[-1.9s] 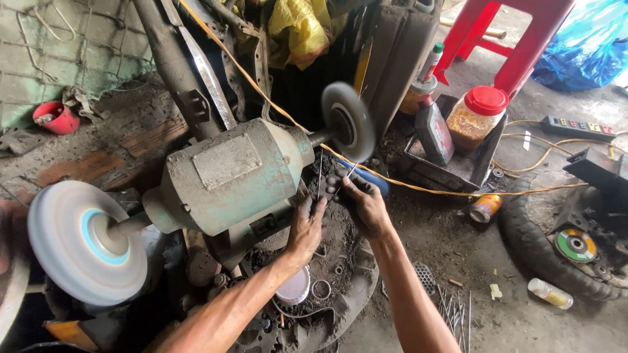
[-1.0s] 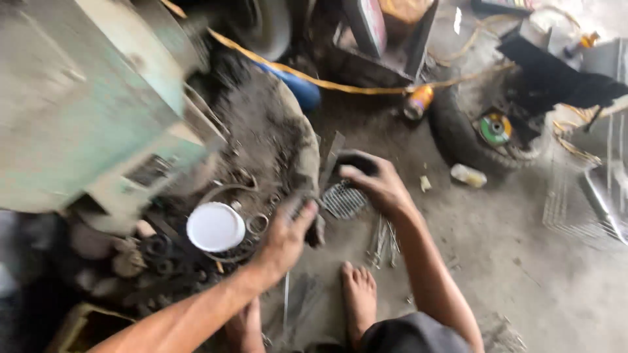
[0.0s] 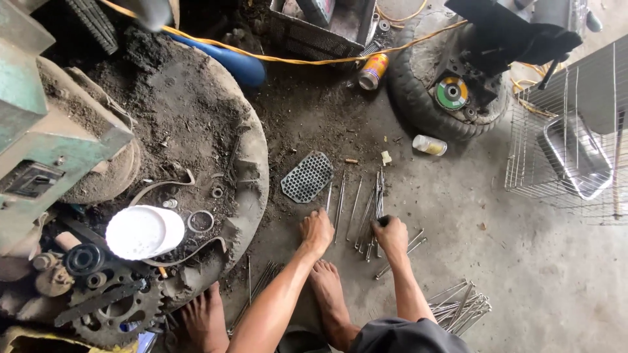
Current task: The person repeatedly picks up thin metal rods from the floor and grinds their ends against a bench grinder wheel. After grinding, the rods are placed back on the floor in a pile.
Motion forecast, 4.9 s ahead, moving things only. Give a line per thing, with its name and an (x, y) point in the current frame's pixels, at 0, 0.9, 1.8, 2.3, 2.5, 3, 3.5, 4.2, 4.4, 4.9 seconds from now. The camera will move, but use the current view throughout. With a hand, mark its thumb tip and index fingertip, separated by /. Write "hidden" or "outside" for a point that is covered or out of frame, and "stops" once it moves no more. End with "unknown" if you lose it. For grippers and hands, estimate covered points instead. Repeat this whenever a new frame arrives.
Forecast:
bunch of thin metal spokes: (380, 208) (337, 173) (131, 95) (143, 86) (141, 83) (157, 85) (145, 88) (151, 85) (161, 91) (147, 97)
left hand: (330, 225)/(325, 220) (333, 188)/(338, 186) (113, 102)/(130, 99) (122, 101)/(136, 107) (123, 103)/(136, 108) (133, 100)/(156, 114) (123, 95)/(146, 99) (149, 100)/(158, 99) (164, 117)/(174, 113) (168, 127)/(156, 115)
right hand: (371, 223)/(377, 224) (336, 179)/(337, 184) (133, 58)/(132, 58) (133, 54)/(145, 66) (126, 54)/(144, 70) (136, 63)/(135, 64) (127, 51)/(137, 60) (129, 49)/(154, 67) (136, 65)/(158, 79) (150, 87)/(152, 85)

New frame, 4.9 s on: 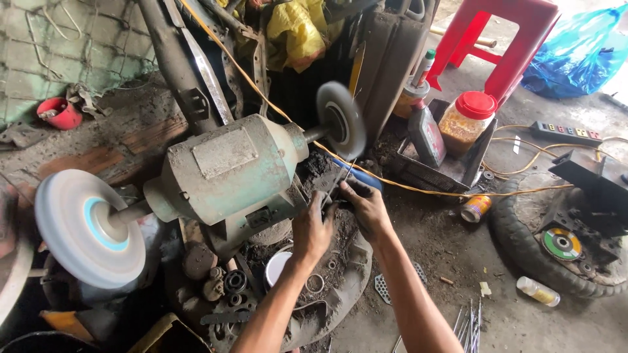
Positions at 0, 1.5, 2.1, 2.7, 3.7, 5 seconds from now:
bunch of thin metal spokes: (335, 186) (331, 184) (376, 197) (405, 313) (405, 321) (405, 321)
bunch of thin metal spokes: hidden hidden hidden hidden outside (394, 212)
left hand: (336, 204)/(330, 197) (334, 192)/(327, 194) (375, 210)/(366, 212) (422, 295)/(418, 295) (440, 343)/(436, 344) (384, 225)/(380, 224)
right hand: (339, 182)/(337, 181) (332, 174)/(330, 172) (373, 196)/(376, 200) (417, 318)/(422, 320) (485, 352)/outside (395, 205)/(392, 201)

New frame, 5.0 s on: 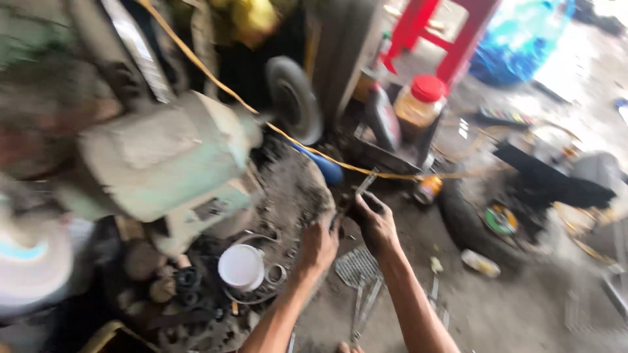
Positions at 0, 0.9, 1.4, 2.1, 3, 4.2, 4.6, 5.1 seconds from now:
bunch of thin metal spokes: (351, 201) (282, 161) (286, 160) (286, 161) (287, 168) stops
left hand: (341, 215)/(338, 213) (275, 167)/(275, 156) (275, 160)/(276, 155) (274, 170)/(277, 165) (280, 176)/(280, 180) (281, 184)/(280, 182) (272, 181)/(276, 188) (285, 186)/(284, 193)
right hand: (352, 194)/(349, 190) (292, 149)/(290, 152) (284, 148)/(285, 153) (284, 149)/(286, 152) (282, 158)/(283, 159) (284, 158)/(288, 161) (286, 154)/(282, 152) (280, 154)/(287, 161)

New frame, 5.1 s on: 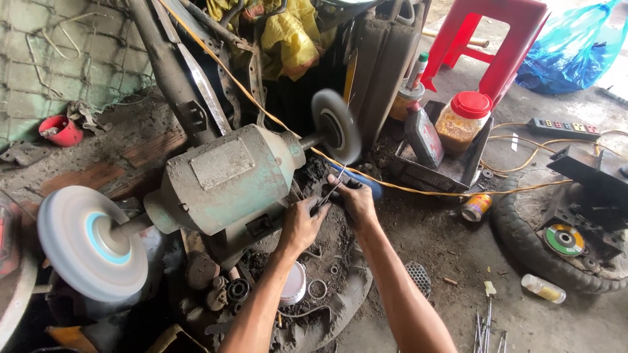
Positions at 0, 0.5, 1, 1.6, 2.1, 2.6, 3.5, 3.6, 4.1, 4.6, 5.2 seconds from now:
bunch of thin metal spokes: (332, 190) (398, 246) (415, 308) (412, 319) (412, 319) (412, 319) hidden hidden hidden hidden hidden
bunch of thin metal spokes: hidden hidden (494, 352) (499, 344) (445, 268) (400, 240) (330, 185) (331, 184) (326, 181) (319, 184) (403, 259)
left hand: (330, 204)/(328, 210) (398, 260)/(396, 263) (415, 320)/(409, 312) (457, 347)/(449, 344) (432, 287)/(434, 292) (393, 247)/(398, 244) (327, 194)/(322, 195) (328, 194)/(327, 199) (323, 199)/(327, 206) (324, 196)/(326, 201) (407, 269)/(406, 271)
right hand: (325, 174)/(331, 181) (395, 234)/(388, 235) (472, 347)/(485, 352) (489, 346)/(488, 344) (441, 272)/(436, 271) (403, 240)/(400, 250) (338, 173)/(334, 174) (337, 172)/(335, 174) (332, 171)/(335, 177) (337, 174)/(343, 180) (436, 280)/(441, 285)

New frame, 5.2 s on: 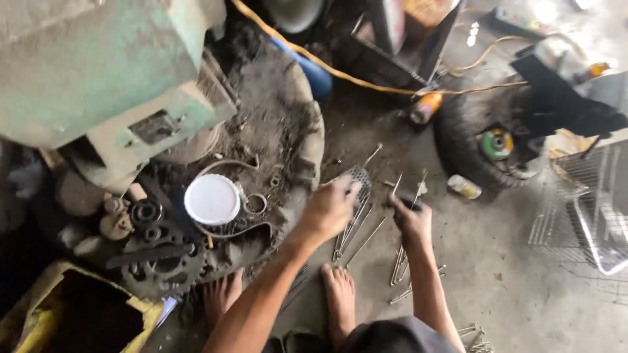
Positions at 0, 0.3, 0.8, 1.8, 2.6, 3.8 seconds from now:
bunch of thin metal spokes: (355, 176) (366, 178) (306, 128) (258, 88) (363, 195) hidden
left hand: (361, 188)/(357, 189) (375, 189)/(370, 188) (325, 131)/(318, 139) (264, 112)/(267, 107) (365, 194)/(363, 193) (372, 180)/(364, 171)
right hand: (383, 193)/(386, 197) (382, 211)/(376, 212) (336, 111)/(326, 103) (268, 60)/(277, 73) (370, 230)/(378, 229) (360, 204)/(355, 197)

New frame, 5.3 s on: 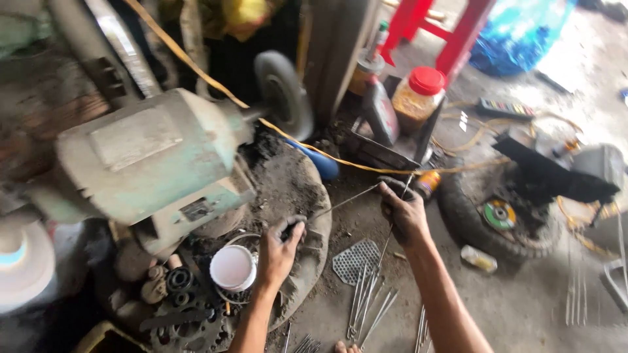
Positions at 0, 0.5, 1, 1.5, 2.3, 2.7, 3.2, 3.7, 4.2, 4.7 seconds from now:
thin metal spoke: (343, 202) (286, 165) (290, 147) (318, 118) (289, 157) (286, 165) (317, 127) (329, 117) (335, 176) (333, 167)
thin metal spoke: (396, 214) (338, 153) (336, 140) (366, 118) (344, 146) (337, 153) (369, 123) (383, 117) (393, 205) (384, 209)
left hand: (299, 225)/(304, 221) (261, 205)/(261, 198) (264, 181)/(278, 189) (289, 146)/(299, 150) (261, 199)/(267, 192) (261, 210)/(266, 203) (283, 156)/(288, 159) (294, 143)/(299, 143) (282, 191)/(285, 184) (304, 169)/(309, 166)
right hand: (381, 181)/(379, 178) (314, 125)/(316, 131) (311, 105)/(326, 99) (349, 71)/(353, 83) (324, 116)/(323, 115) (318, 121)/(318, 123) (357, 81)/(355, 90) (373, 75)/(370, 84) (391, 166)/(388, 164) (364, 169)/(367, 169)

